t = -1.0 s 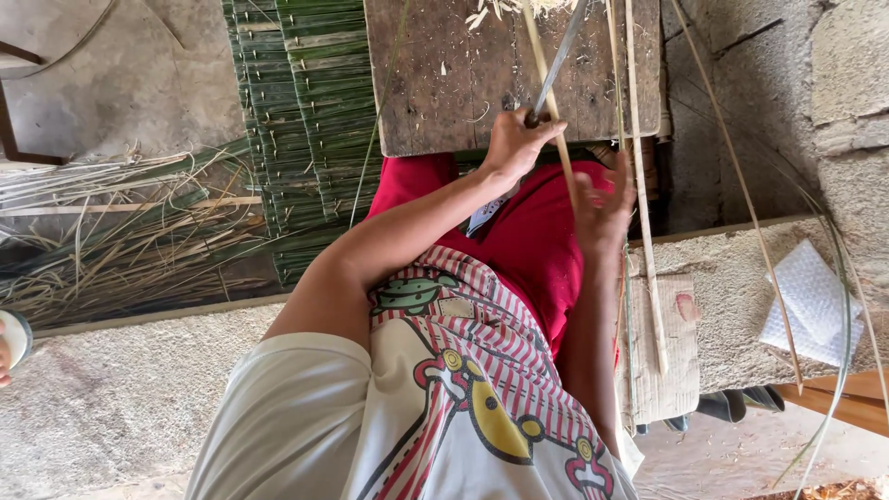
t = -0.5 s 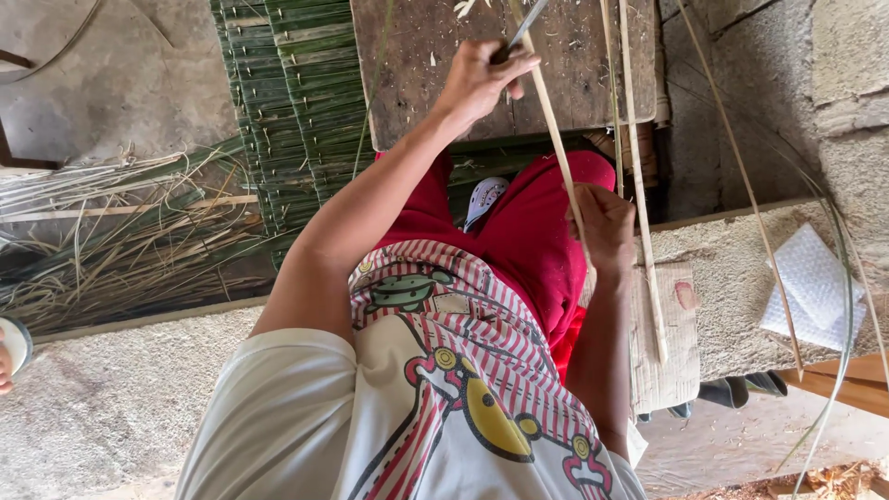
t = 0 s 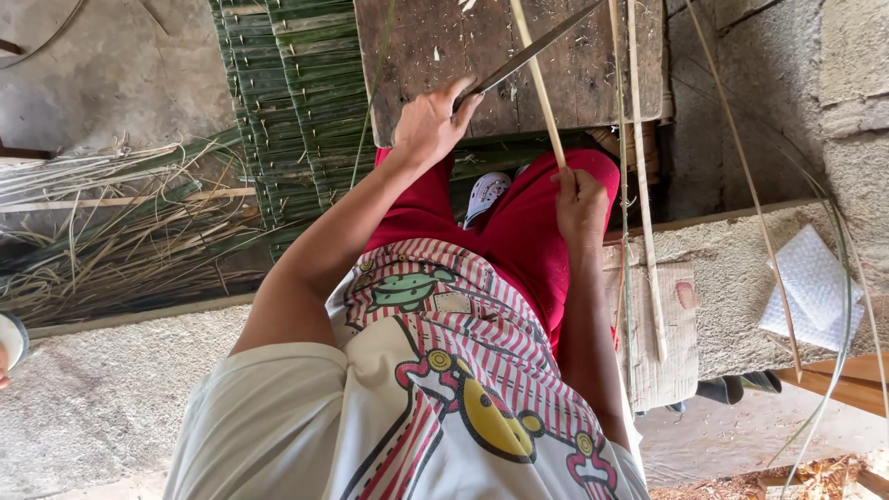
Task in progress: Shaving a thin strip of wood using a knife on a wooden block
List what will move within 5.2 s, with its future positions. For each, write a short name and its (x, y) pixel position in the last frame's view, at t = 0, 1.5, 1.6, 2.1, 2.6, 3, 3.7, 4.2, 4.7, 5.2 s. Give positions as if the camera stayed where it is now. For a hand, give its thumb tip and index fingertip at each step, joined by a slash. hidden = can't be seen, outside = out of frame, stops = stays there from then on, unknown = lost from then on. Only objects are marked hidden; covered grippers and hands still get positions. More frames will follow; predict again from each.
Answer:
long metal knife: (506, 69) (482, 83) (483, 82) (484, 75) (481, 52) (477, 87) (479, 82) (480, 32) (474, 88) (460, 90)
thin pale wood strip: (554, 139) (540, 142) (541, 141) (541, 140) (541, 141) (542, 144) (541, 141) (540, 145) stops
left hand: (475, 94)/(470, 78) (453, 101)/(459, 93) (453, 99)/(460, 87) (459, 85)/(466, 76) (458, 61)/(459, 60) (453, 106)/(456, 98) (455, 93)/(461, 85) (460, 39)/(462, 45) (450, 107)/(454, 100) (437, 104)/(442, 107)
right hand: (567, 171)/(555, 181) (551, 165)/(549, 187) stops

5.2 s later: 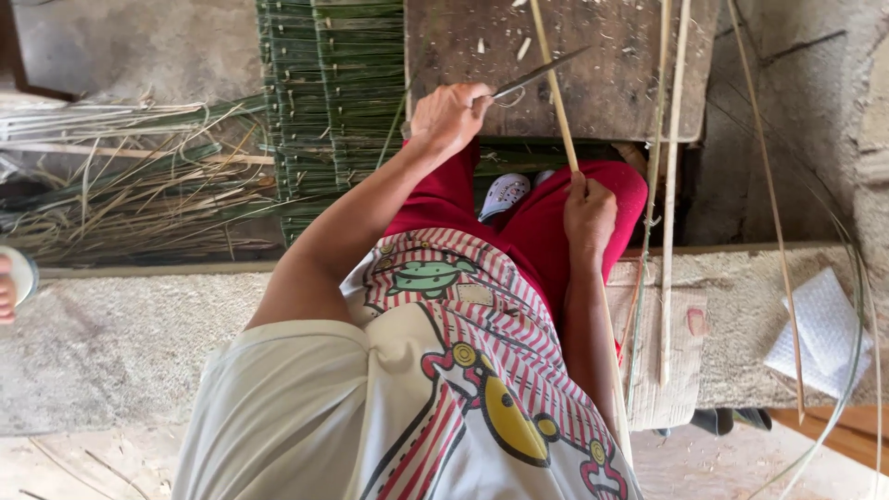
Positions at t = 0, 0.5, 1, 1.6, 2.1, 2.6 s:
long metal knife: (508, 86) (500, 90) (504, 80) (516, 65) (518, 56) (525, 70)
left hand: (482, 97)/(486, 101) (475, 101)/(480, 107) (486, 89)/(486, 90) (491, 67)/(490, 86) (497, 53)/(501, 60) (505, 77)/(501, 88)

